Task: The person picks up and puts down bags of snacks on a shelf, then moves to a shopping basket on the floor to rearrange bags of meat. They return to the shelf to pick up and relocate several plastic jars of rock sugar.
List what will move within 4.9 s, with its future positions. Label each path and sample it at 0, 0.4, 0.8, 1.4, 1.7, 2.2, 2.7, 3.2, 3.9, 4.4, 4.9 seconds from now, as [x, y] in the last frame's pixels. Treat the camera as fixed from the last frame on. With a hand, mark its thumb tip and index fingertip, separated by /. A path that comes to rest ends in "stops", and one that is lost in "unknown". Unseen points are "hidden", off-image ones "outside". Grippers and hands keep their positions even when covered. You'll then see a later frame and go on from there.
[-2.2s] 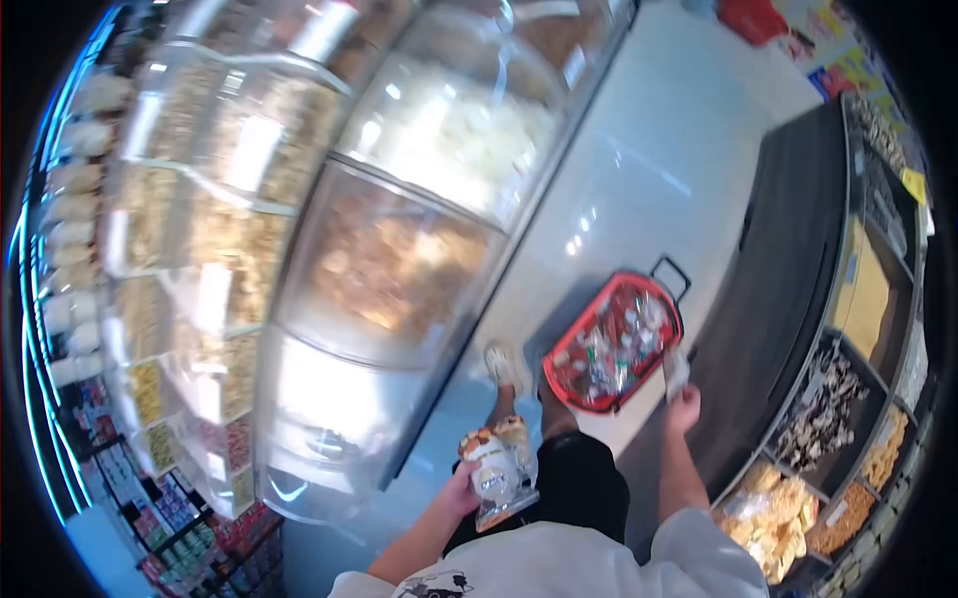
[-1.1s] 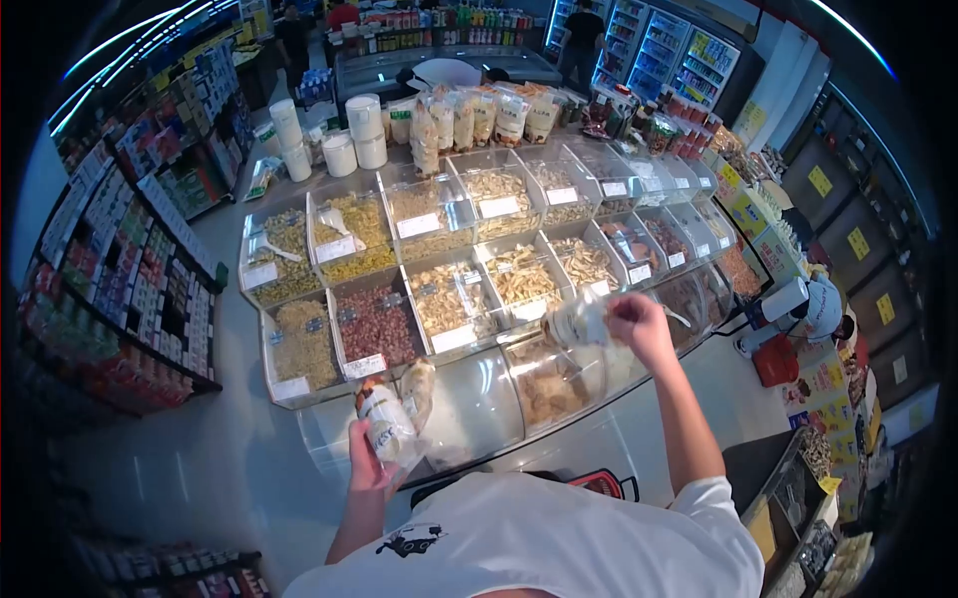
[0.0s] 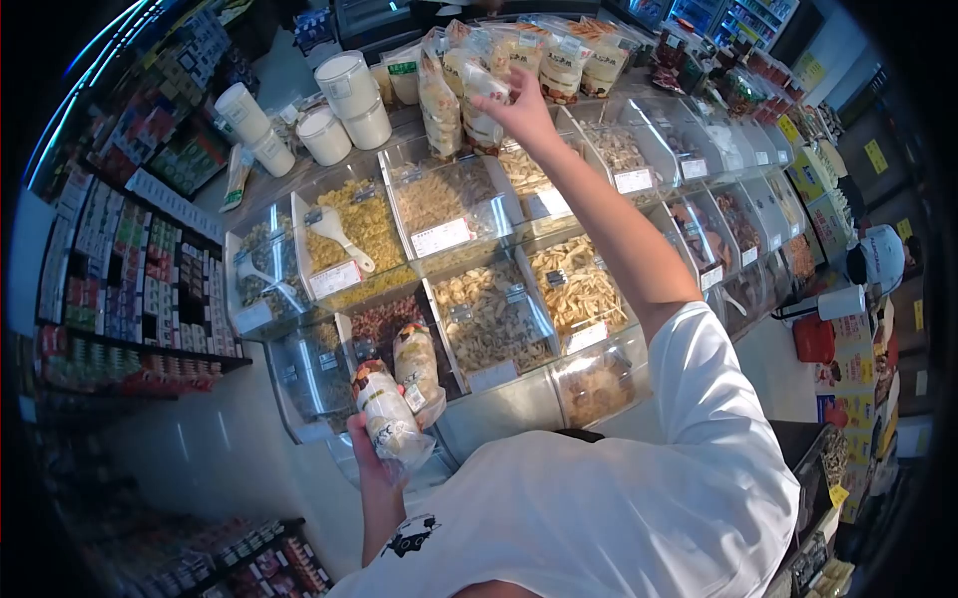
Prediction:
white and orange snack bag: [418, 369] [423, 362] [430, 373] [534, 455] [560, 422] [556, 113] [521, 100] stops
white and orange snack bag: [389, 416] [395, 408] [412, 414] [474, 464] [468, 466] [468, 479] [471, 471] [521, 409] [631, 352] [633, 126] [585, 101]
left hand: [353, 413]/[397, 388] [363, 404]/[402, 381] [381, 418]/[413, 395] [466, 470]/[496, 451] [455, 480]/[507, 455] [453, 495]/[491, 458] [458, 482]/[488, 451] [534, 420]/[541, 393] [574, 381]/[580, 347] [480, 331]/[475, 311] [473, 333]/[472, 312]
right hand: [480, 95]/[507, 72] [485, 140]/[496, 119] [485, 272]/[485, 235] [550, 473]/[535, 455] [565, 449]/[574, 417] [559, 125]/[579, 114] [537, 144]/[566, 117] [596, 435]/[584, 403] [655, 420]/[650, 362] [661, 168]/[651, 147] [588, 60]/[590, 54]

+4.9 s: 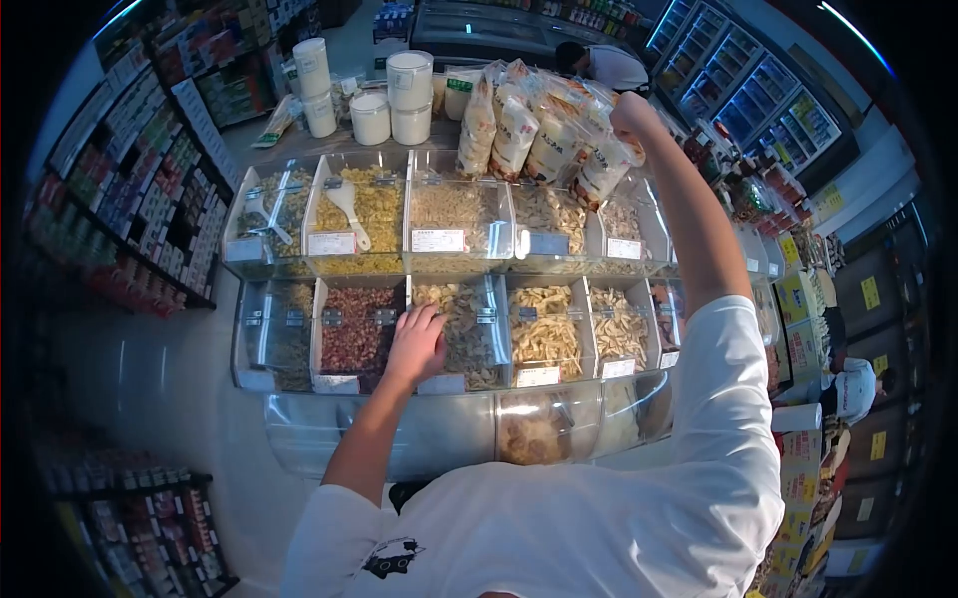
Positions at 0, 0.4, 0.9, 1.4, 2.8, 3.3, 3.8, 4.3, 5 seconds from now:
white and orange snack bag: [605, 167] [591, 151] stops
left hand: [438, 337]/[443, 317] [438, 337]/[443, 317] [440, 339]/[443, 320] [439, 342]/[443, 323] outside unknown
right hand: [619, 131]/[622, 126] [589, 113]/[600, 114] [565, 332]/[580, 314] [556, 341]/[571, 324] unknown

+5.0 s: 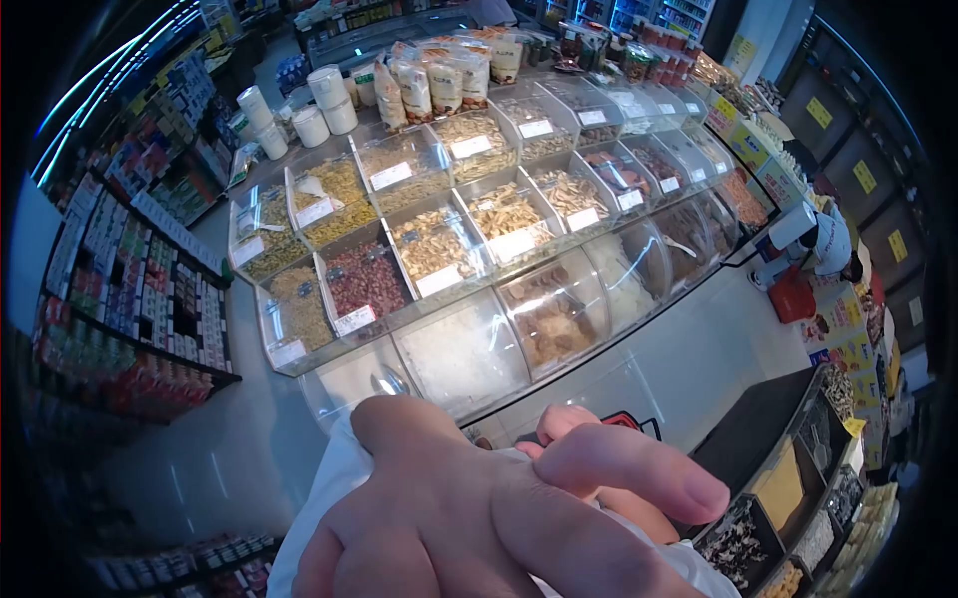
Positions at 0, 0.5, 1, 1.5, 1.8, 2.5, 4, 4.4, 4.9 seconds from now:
left hand: [459, 592]/outside [514, 471]/[510, 464] [514, 459]/[507, 468] [524, 418]/[519, 424] [507, 421]/[502, 427] [522, 423]/[520, 426] [605, 479]/[584, 484] [601, 494]/[572, 476] [594, 491]/[571, 474]
right hand: [527, 447]/[547, 442] [628, 488]/[628, 496] [591, 542]/[588, 545] [600, 520]/[600, 520] [601, 520]/[599, 516] [624, 510]/[623, 510] [651, 497]/[649, 496] [643, 465]/[640, 464] [615, 434]/[616, 439]

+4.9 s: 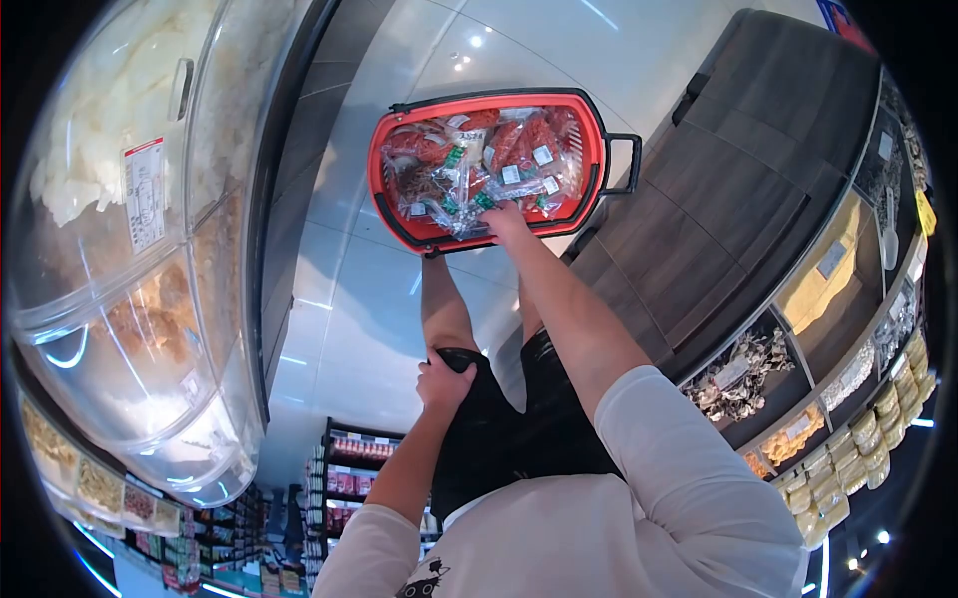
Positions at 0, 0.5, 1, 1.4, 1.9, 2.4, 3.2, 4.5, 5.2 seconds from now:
white and orange snack bag: hidden hidden hidden hidden hidden hidden [527, 266] [438, 307] [445, 283]
clear bag of red meat: [510, 149] [510, 149] [510, 149] [510, 149] [510, 149] [510, 149] [510, 149] [474, 125] [510, 179]
left hand: [472, 368]/[424, 348] [476, 366]/[430, 347] [482, 363]/[435, 344] [488, 359]/[441, 341] [489, 355]/[443, 339] [488, 354]/[444, 341] [504, 269]/[507, 274] [422, 297]/[448, 287] [426, 268]/[458, 257]
right hand: [478, 212]/[490, 203] [567, 203]/[569, 192] [566, 184]/[567, 181] [573, 183]/[571, 164] [564, 176]/[562, 171] [561, 179]/[560, 172] [539, 299]/[554, 272] [448, 121]/[458, 107] [512, 170]/[528, 141]

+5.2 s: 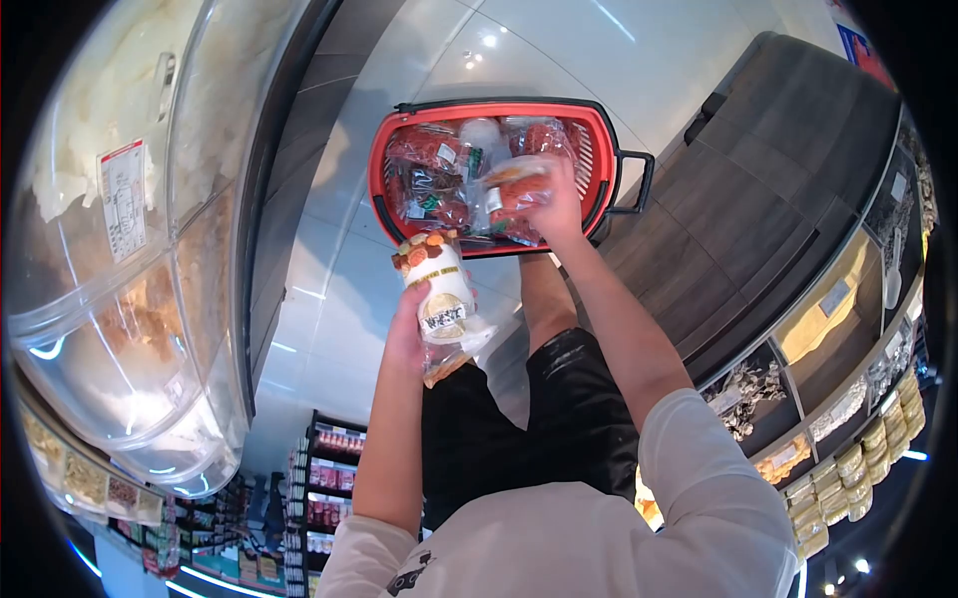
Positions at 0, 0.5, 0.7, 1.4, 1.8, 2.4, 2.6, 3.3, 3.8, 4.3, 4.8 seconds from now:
white and orange snack bag: [440, 299] [462, 294] [478, 330] [469, 292] [445, 272] [439, 270] [439, 269] [444, 263] [456, 302] [386, 481] outside
white and orange snack bag: hidden [539, 237] [501, 280] [486, 290] [430, 255] [427, 256] [428, 255] [449, 264] [446, 263] [364, 448] outside
white and orange snack bag: hidden hidden hidden hidden hidden hidden hidden [547, 141] [592, 144] [700, 303] [714, 362]
clear bag of red meat: [516, 194] [529, 201] [535, 204] [535, 204] [535, 204] [535, 204] [535, 204] [535, 204] [535, 204] hidden hidden
clear bag of red meat: [542, 142] [542, 142] [542, 142] [545, 150] [537, 148] [525, 160] [525, 160] [525, 160] [525, 160] hidden hidden
left hand: [422, 283]/[456, 272] [452, 280]/[470, 270] [500, 303]/[496, 268] [492, 311]/[475, 282] [447, 275]/[423, 248] [442, 270]/[418, 258] [444, 270]/[422, 260] [465, 274]/[440, 266] [460, 282]/[435, 275] [387, 463]/[353, 453] outside
right hand: [519, 184]/[538, 154] [528, 253]/[533, 218] [517, 307]/[512, 266] [567, 168]/[576, 151] [532, 180]/[536, 155] [554, 137]/[547, 143] [552, 143]/[553, 149] [536, 161]/[544, 153] [565, 158]/[588, 154] [653, 287]/[673, 265] [683, 315]/[691, 275]

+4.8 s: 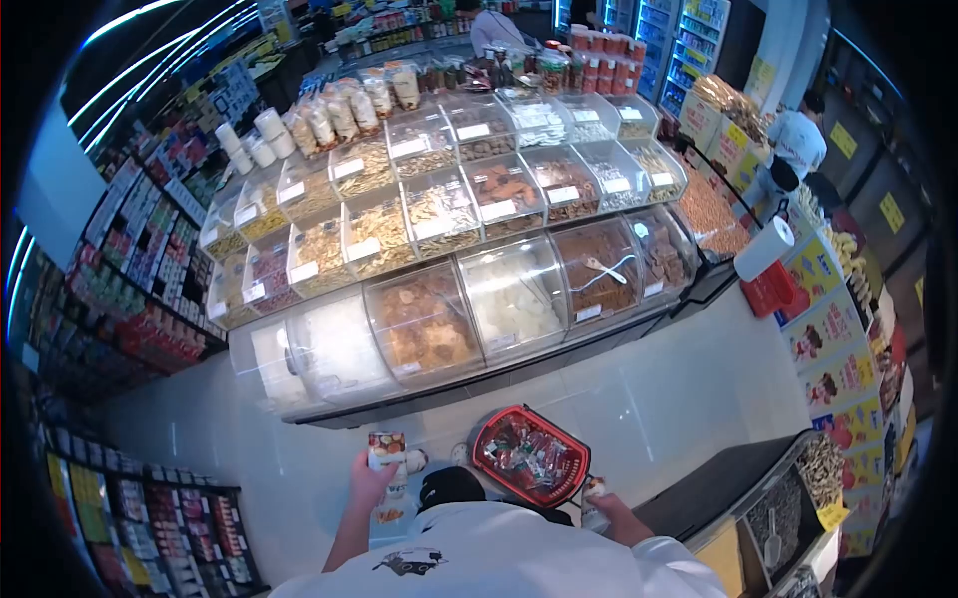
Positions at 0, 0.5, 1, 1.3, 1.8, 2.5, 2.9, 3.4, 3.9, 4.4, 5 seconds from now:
white and orange snack bag: [391, 481] [302, 357] [281, 231] [293, 225] [303, 208] [306, 202] [306, 194] [330, 196] [326, 189] [314, 262] [313, 256]
white and orange snack bag: [386, 451] [298, 325] [278, 201] [293, 200] [300, 187] [296, 193] [301, 202] [316, 205] [371, 213] [408, 93] [410, 101]
white and orange snack bag: [594, 499] [536, 464] [438, 401] [377, 283] [395, 111] [379, 104] stops
left hand: [396, 467]/[383, 457] [307, 338]/[295, 325] [281, 211]/[278, 205] [295, 208]/[289, 203] [306, 194]/[297, 190] [304, 199]/[295, 193] [310, 204]/[298, 198] [326, 212]/[317, 197] [329, 198]/[327, 181] [306, 250]/[314, 248] [299, 247]/[313, 248]
right hand: [586, 499]/[595, 497] [553, 501]/[559, 494] [431, 402]/[442, 397] [392, 305]/[405, 287] [405, 101]/[409, 94] [388, 93]/[395, 96] [382, 120]/[394, 107] [356, 236]/[364, 212] [371, 227]/[371, 210] [393, 110]/[413, 98] [411, 123]/[422, 104]

